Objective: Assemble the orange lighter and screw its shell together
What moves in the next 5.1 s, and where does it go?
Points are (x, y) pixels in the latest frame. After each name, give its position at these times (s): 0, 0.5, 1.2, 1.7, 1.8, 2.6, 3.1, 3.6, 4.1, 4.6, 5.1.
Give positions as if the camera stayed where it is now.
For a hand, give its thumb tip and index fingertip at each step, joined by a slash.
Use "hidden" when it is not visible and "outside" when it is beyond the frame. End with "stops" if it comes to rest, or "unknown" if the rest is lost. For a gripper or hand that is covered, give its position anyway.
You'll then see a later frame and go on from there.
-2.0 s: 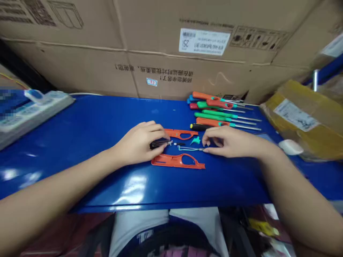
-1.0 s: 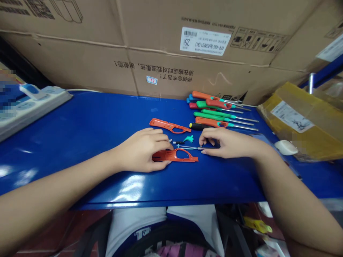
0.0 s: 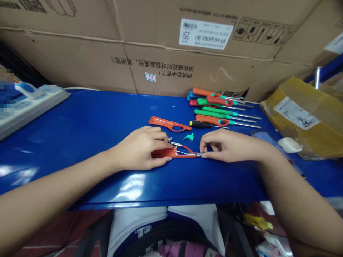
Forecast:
left hand: (169, 157)/(172, 151) (170, 157)/(172, 151) (173, 151)/(178, 142) (173, 150)/(174, 148) (174, 148)/(174, 148) (174, 146)/(178, 143) (175, 145)/(177, 143) (173, 147)/(175, 147) (173, 151)/(174, 151) (170, 155)/(172, 155) (170, 155)/(172, 155)
right hand: (204, 156)/(204, 156) (201, 155)/(203, 157) (191, 158)/(188, 155) (190, 157)/(188, 155) (189, 156)/(185, 153) (185, 160)/(178, 156) (183, 158)/(180, 154) (187, 161)/(187, 161) (202, 156)/(201, 152) (206, 159)/(208, 159) (193, 141)/(188, 135)

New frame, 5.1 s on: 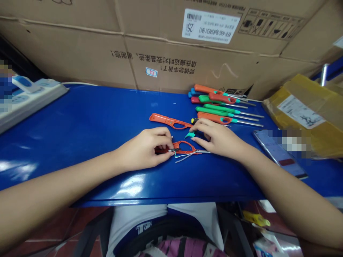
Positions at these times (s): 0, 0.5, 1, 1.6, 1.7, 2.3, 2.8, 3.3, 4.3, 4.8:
teal plastic trigger: (190, 135) (195, 132) (187, 132) (186, 148) (186, 147) (184, 148) stops
left hand: (171, 152)/(173, 153) (172, 153)/(174, 153) (172, 150)/(174, 151) (173, 149)/(174, 149) (173, 150)/(174, 149) (175, 147)/(177, 149) stops
right hand: (195, 139)/(190, 133) (196, 139)/(202, 139) (192, 137)/(192, 134) (195, 151)/(197, 152) (195, 150)/(197, 152) (192, 152)/(193, 154) (192, 150)/(193, 153) (192, 150)/(193, 154) (191, 148)/(192, 152) (191, 151)/(192, 155)

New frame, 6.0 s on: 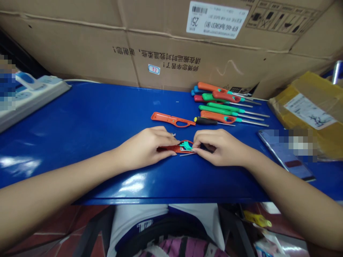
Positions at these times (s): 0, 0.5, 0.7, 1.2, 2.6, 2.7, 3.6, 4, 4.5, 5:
left hand: (176, 154)/(183, 149) (176, 155)/(182, 148) (176, 154)/(183, 148) (174, 151)/(185, 139) (176, 152)/(182, 151) (176, 152)/(181, 151) (175, 152)/(181, 151) (175, 151)/(181, 149) stops
right hand: (196, 149)/(197, 153) (196, 149)/(196, 154) (196, 149)/(195, 153) (194, 148)/(192, 152) (198, 153)/(197, 152) (198, 153)/(196, 152) (201, 152)/(200, 152) (209, 148)/(207, 151) (206, 146)/(206, 149) (205, 148)/(208, 154)

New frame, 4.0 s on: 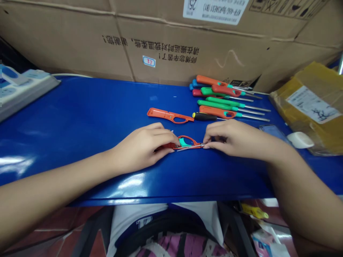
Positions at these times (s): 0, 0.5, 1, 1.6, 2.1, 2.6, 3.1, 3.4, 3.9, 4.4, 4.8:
left hand: (173, 149)/(179, 147) (173, 148)/(179, 146) (172, 148)/(179, 146) (173, 148)/(180, 146) (174, 147)/(179, 146) (174, 149)/(181, 147) (174, 148)/(179, 147) (174, 147)/(180, 147) (174, 146)/(180, 145) (174, 147)/(180, 147) (177, 149)/(176, 135)
right hand: (208, 145)/(206, 148) (205, 143)/(205, 146) (203, 145)/(207, 150) (201, 144)/(200, 149) (203, 143)/(200, 149) (202, 144)/(201, 148) (201, 143)/(200, 147) (200, 142)/(201, 145) (201, 142)/(204, 145) (199, 142)/(203, 144) (189, 154)/(184, 147)

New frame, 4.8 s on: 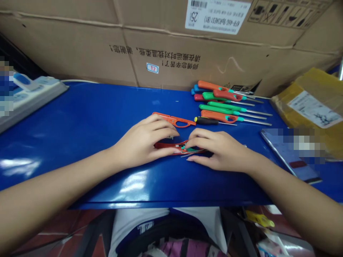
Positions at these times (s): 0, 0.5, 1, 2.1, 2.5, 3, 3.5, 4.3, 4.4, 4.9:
dark fuel tank with valve: hidden (164, 137) (172, 138) (167, 142) stops
left hand: (179, 152)/(179, 138) (168, 137)/(166, 137) (172, 138)/(178, 138) (178, 145)/(183, 144) (178, 147)/(183, 144) (179, 145)/(184, 143) (180, 147)/(184, 144) (182, 147)/(184, 142) stops
right hand: (191, 158)/(186, 151) (190, 154)/(186, 152) (191, 153)/(187, 152) (189, 148)/(190, 149) (189, 148)/(190, 149) (187, 147)/(188, 148) (187, 147)/(187, 149) (184, 146)/(188, 148) stops

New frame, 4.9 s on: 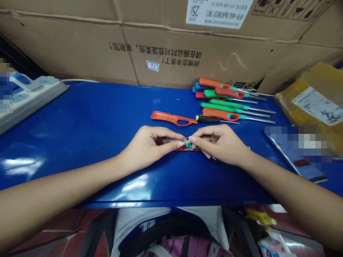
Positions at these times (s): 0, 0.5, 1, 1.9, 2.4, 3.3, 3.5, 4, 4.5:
metal lighter nozzle with wires: hidden hidden (208, 148) hidden hidden (212, 144) (211, 143) stops
left hand: (184, 144)/(185, 139) (184, 144)/(185, 140) (177, 150)/(182, 149) (176, 146)/(176, 146) (174, 144)/(175, 143) (173, 146)/(185, 141) (175, 149)/(191, 147) stops
right hand: (187, 143)/(190, 145) (188, 143)/(189, 146) (194, 149)/(187, 138) (192, 161)/(178, 146) (194, 156)/(179, 142) (203, 147)/(204, 143) (198, 147)/(200, 146) (202, 144)/(201, 148) (202, 142)/(203, 143)

